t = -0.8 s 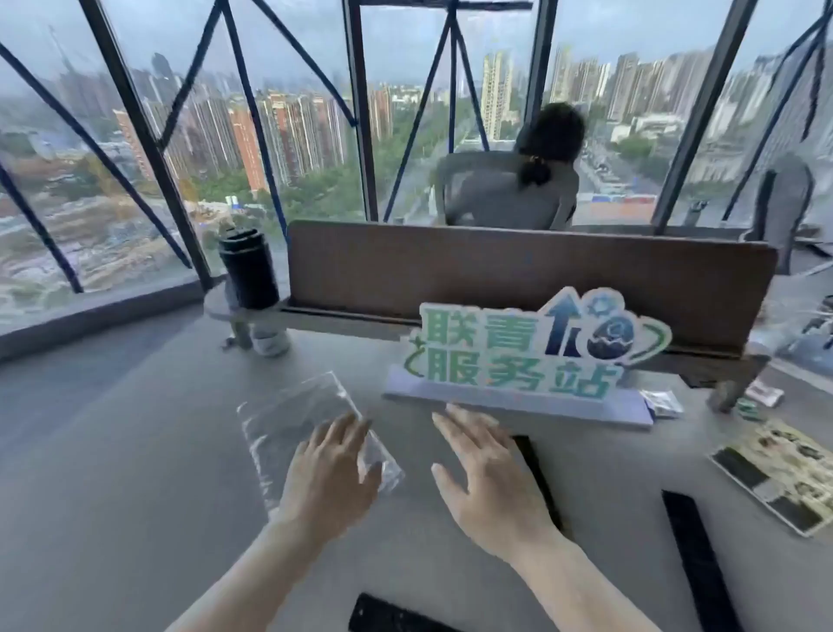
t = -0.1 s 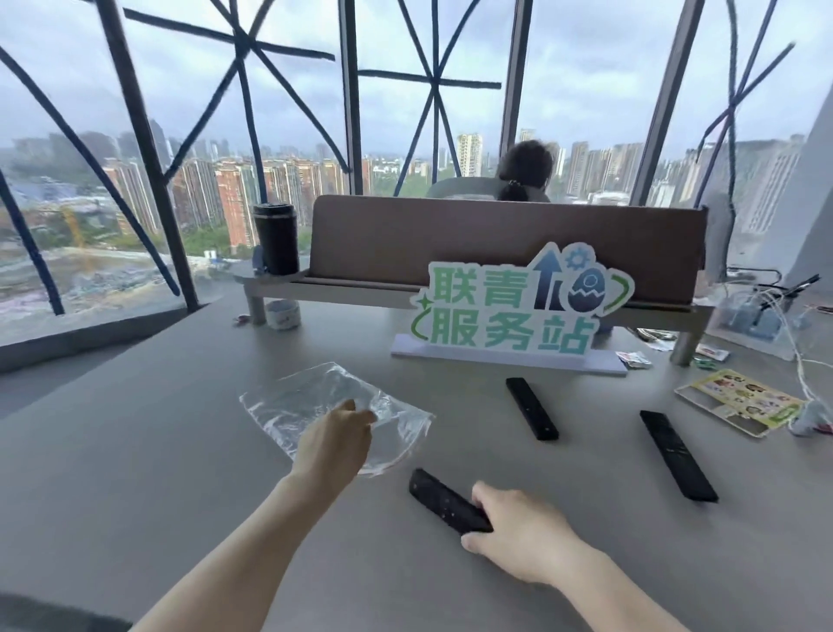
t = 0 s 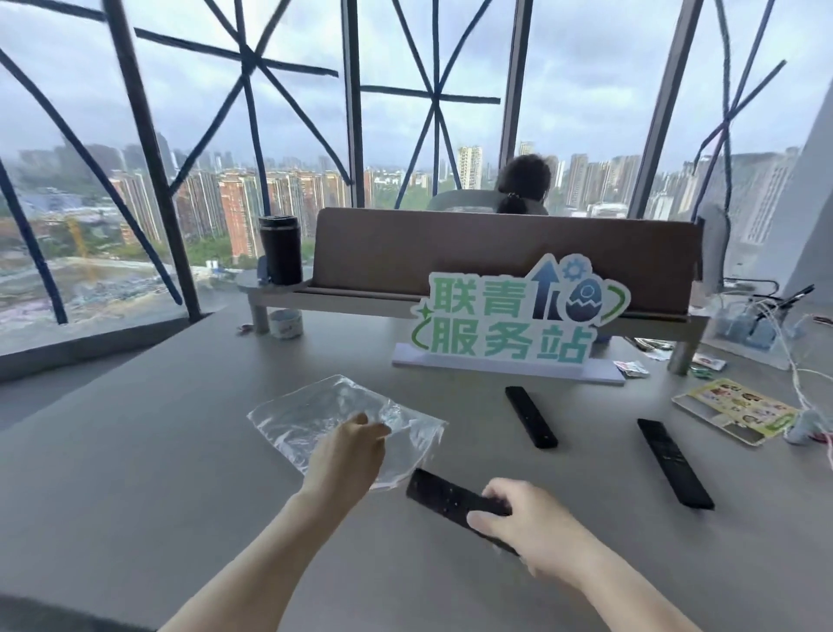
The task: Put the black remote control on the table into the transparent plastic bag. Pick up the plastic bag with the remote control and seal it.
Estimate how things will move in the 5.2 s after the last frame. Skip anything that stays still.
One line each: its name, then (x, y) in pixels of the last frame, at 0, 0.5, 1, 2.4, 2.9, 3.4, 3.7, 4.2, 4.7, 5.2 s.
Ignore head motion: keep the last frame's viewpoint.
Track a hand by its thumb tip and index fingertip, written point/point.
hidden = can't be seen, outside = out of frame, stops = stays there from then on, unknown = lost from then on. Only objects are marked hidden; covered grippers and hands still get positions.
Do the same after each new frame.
transparent plastic bag: (345, 430) (400, 436) (404, 435) (483, 466) (484, 469) (477, 464) (475, 467) (467, 473) (497, 428) (564, 474)
black remote control: (461, 508) (514, 500) (514, 500) (514, 500) (514, 500) (514, 500) (514, 500) (514, 500) (535, 520) (567, 550)
black remote control: (531, 417) (531, 417) (527, 416) hidden hidden hidden hidden hidden hidden (535, 544)
black remote control: (674, 463) (674, 463) (674, 463) (668, 463) (621, 478) (649, 471) (534, 497) (451, 467) (475, 491) (509, 524)
left hand: (373, 436)/(388, 437) (435, 430)/(443, 437) (443, 436)/(452, 438) (529, 448)/(536, 457) (526, 453)/(530, 466) (510, 447)/(514, 461) (510, 446)/(514, 460) (497, 466)/(503, 470) (438, 396)/(445, 386) (454, 350)/(462, 332)
right hand: (469, 514)/(484, 523) (496, 471)/(480, 463) (528, 426)/(547, 438) (676, 478)/(694, 487) (649, 494)/(634, 450) (645, 490)/(669, 507) (562, 519)/(550, 505) (536, 491)/(537, 467) (592, 399)/(568, 390) (637, 323)/(621, 328)

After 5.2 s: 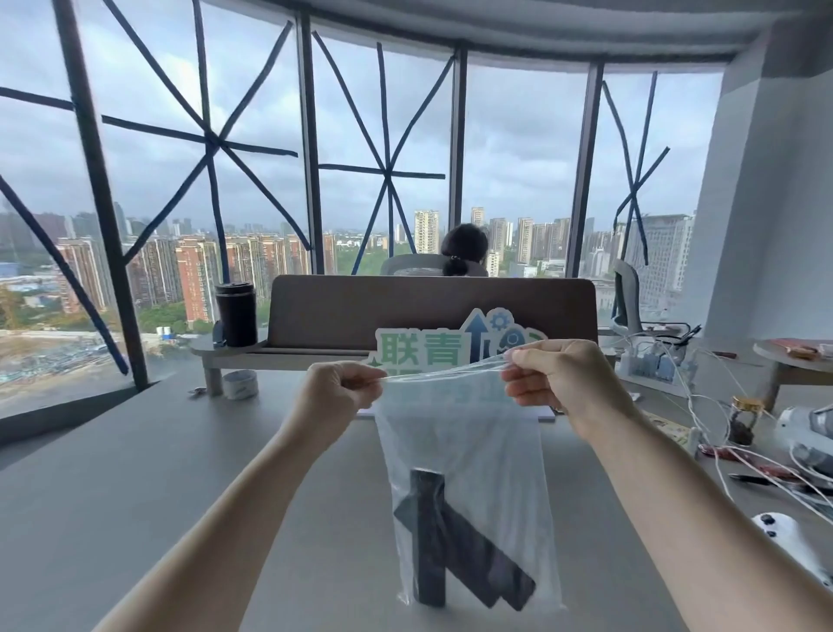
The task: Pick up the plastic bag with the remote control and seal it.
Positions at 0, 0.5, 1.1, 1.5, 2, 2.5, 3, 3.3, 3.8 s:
transparent plastic bag: (466, 485) (494, 483) (500, 474) (493, 471) (440, 449) (405, 461) (331, 427) (279, 361) (244, 441)
black remote control: (479, 556) (501, 557) (506, 555) (501, 556) (448, 528) (414, 552) (351, 491) (300, 396) hidden
black remote control: (452, 554) (467, 542) (464, 539) (455, 534) (405, 504) (366, 522) (307, 476) (271, 386) hidden
black remote control: (428, 537) (457, 537) (478, 540) (467, 533) (415, 502) (373, 516) (315, 470) (276, 390) hidden
left hand: (381, 391)/(387, 375) (443, 376)/(445, 382) (473, 357)/(478, 367) (463, 349)/(466, 360) (386, 338)/(392, 345) (338, 340)/(343, 348) (270, 337)/(275, 337) (214, 329)/(221, 324) (170, 457)/(178, 452)
right hand: (514, 359)/(504, 363) (490, 369)/(497, 345) (480, 363)/(482, 365) (473, 349)/(479, 360) (494, 364)/(496, 377) (487, 376)/(503, 394) (383, 336)/(408, 351) (316, 320)/(321, 333) (292, 445)/(291, 458)

